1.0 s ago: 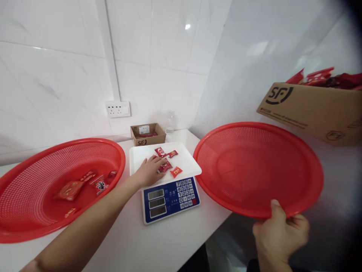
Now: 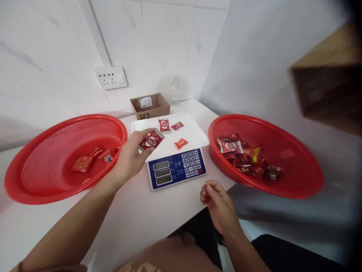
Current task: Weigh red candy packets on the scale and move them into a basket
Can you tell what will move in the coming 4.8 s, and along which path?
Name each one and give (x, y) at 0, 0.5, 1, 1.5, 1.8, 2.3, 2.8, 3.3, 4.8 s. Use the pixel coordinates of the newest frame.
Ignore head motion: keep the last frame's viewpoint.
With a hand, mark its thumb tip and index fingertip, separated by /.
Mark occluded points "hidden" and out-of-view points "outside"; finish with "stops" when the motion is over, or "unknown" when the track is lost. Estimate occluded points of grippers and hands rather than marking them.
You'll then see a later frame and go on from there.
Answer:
large red candy packet with white ends: (151, 141) (176, 207) (181, 206) (177, 208) (175, 208) (163, 198) (149, 179) (158, 140) (162, 137)
small orange-red candy packet: (181, 143) (181, 143) (181, 143) (181, 143) (181, 143) (181, 143) (175, 141) (166, 136) (166, 136)
left hand: (151, 147)/(153, 130) (174, 215)/(184, 200) (181, 214)/(182, 203) (179, 217)/(181, 203) (177, 216)/(180, 204) (166, 202)/(166, 194) (153, 182)/(155, 174) (159, 142)/(158, 139) (162, 141)/(162, 133)
right hand: (207, 185)/(206, 187) (180, 210)/(173, 202) (186, 209)/(181, 206) (180, 209)/(184, 216) (177, 210)/(184, 218) (188, 160)/(182, 155) (174, 144)/(171, 140) (174, 129)/(171, 127) (165, 129)/(161, 127)

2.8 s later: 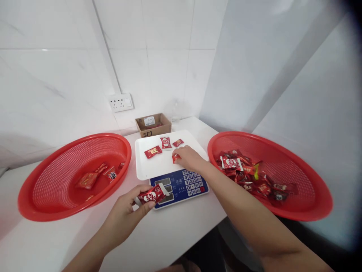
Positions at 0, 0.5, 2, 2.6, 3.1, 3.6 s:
large red candy packet with white ends: (150, 196) (160, 157) (164, 154) (166, 154) (167, 155) (161, 156)
small dark red candy packet: (178, 143) (175, 145) hidden hidden (176, 153) (178, 150)
left hand: (155, 199)/(156, 191) (161, 159)/(160, 156) (164, 158)/(164, 150) (168, 159)/(167, 150) (171, 159)/(168, 147) (155, 176)/(155, 158)
right hand: (176, 160)/(172, 157) (175, 146)/(172, 144) (167, 146)/(163, 144) (170, 149)/(165, 144) (178, 150)/(172, 144) (189, 161)/(182, 151)

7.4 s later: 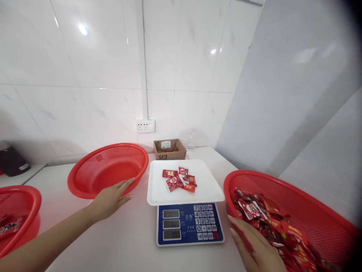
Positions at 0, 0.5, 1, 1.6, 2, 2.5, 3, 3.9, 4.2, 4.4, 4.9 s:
large red candy packet with white ends: (174, 183) (174, 183) (173, 187) (136, 164) (107, 180) stops
red candy packet with gold lettering: (170, 173) (170, 173) (170, 173) (170, 173) (170, 173) (166, 167) (151, 171) (128, 178) stops
red and white candy packet: (183, 172) (183, 172) (183, 172) (183, 172) (183, 172) (183, 172) (183, 172) (190, 174) (193, 187) (191, 187) (193, 180)
left hand: (131, 193)/(133, 178) (173, 187)/(171, 172) (172, 193)/(177, 183) (137, 167)/(138, 160) (156, 172)/(157, 163) (161, 174)/(169, 169) (147, 167)/(148, 160) (182, 178)/(193, 169) (191, 193)/(196, 182) (189, 194)/(193, 182) (198, 181)/(196, 173)

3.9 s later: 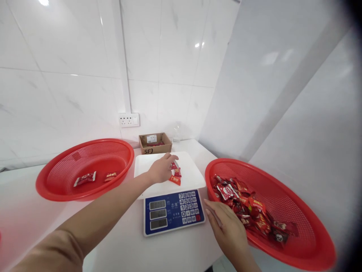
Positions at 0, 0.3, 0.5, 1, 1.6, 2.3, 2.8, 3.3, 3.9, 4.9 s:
red and white candy packet: (175, 166) (178, 178) (176, 178) (178, 171) (142, 152) (110, 166) (85, 177) stops
small orange-red candy packet: (175, 180) (178, 182) hidden hidden hidden (99, 166) stops
red and yellow snack packet: hidden hidden hidden hidden hidden hidden hidden hidden (240, 189) (167, 173)
left hand: (167, 171)/(177, 161) (176, 184)/(181, 173) (174, 185)/(178, 174) (182, 172)/(181, 165) (143, 157)/(145, 152) (102, 182)/(102, 176) (153, 192)/(155, 188) (172, 207)/(175, 199) (165, 202)/(168, 195) (154, 188)/(157, 179)
right hand: (209, 210)/(204, 202) (208, 211)/(203, 202) (209, 211)/(203, 202) (208, 211)/(203, 203) (208, 213)/(203, 204) (206, 215)/(203, 205) (223, 204)/(217, 194) (240, 215)/(236, 192) (248, 189)/(241, 186) (183, 169)/(179, 165)

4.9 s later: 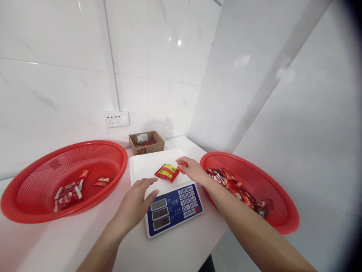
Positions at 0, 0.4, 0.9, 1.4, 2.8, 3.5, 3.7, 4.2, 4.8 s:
red and yellow snack packet: (167, 172) (166, 173) (167, 171) (153, 183) (155, 172) stops
small bright red candy packet: (184, 164) (181, 166) (177, 170) (172, 174) (173, 169) stops
left hand: (156, 189)/(157, 180) (156, 189)/(157, 179) (155, 189)/(157, 178) (154, 182)/(153, 178) (153, 179)/(145, 165) (154, 181)/(147, 166) (154, 181)/(147, 166) (153, 181)/(146, 166) (150, 180)/(144, 166)
right hand: (180, 166)/(175, 163) (169, 184)/(164, 169) (176, 172)/(169, 170) (162, 178)/(157, 178) (218, 189)/(216, 171) (234, 174)/(230, 169) (232, 175)/(230, 170) unknown

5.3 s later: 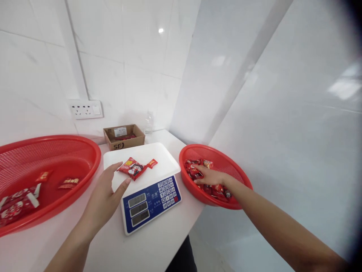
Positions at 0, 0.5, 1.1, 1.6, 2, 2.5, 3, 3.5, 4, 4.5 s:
handful of red candy packets: hidden hidden hidden hidden hidden hidden hidden (194, 168) (188, 153) (156, 160)
left hand: (129, 177)/(122, 162) (131, 178)/(125, 163) (131, 179)/(125, 164) (132, 179)/(126, 165) (133, 180)/(127, 165) (134, 181)/(129, 166) (134, 181)/(130, 167) (134, 183)/(130, 168) (132, 181)/(130, 168) (127, 180)/(125, 166)
right hand: (195, 181)/(192, 164) (206, 161)/(207, 162) (210, 199)/(201, 180) (210, 175)/(208, 172) (215, 164)/(214, 168) (217, 162)/(216, 167) (198, 183)/(192, 172) (195, 177)/(189, 168) (183, 155)/(183, 149) (154, 162)/(153, 153)

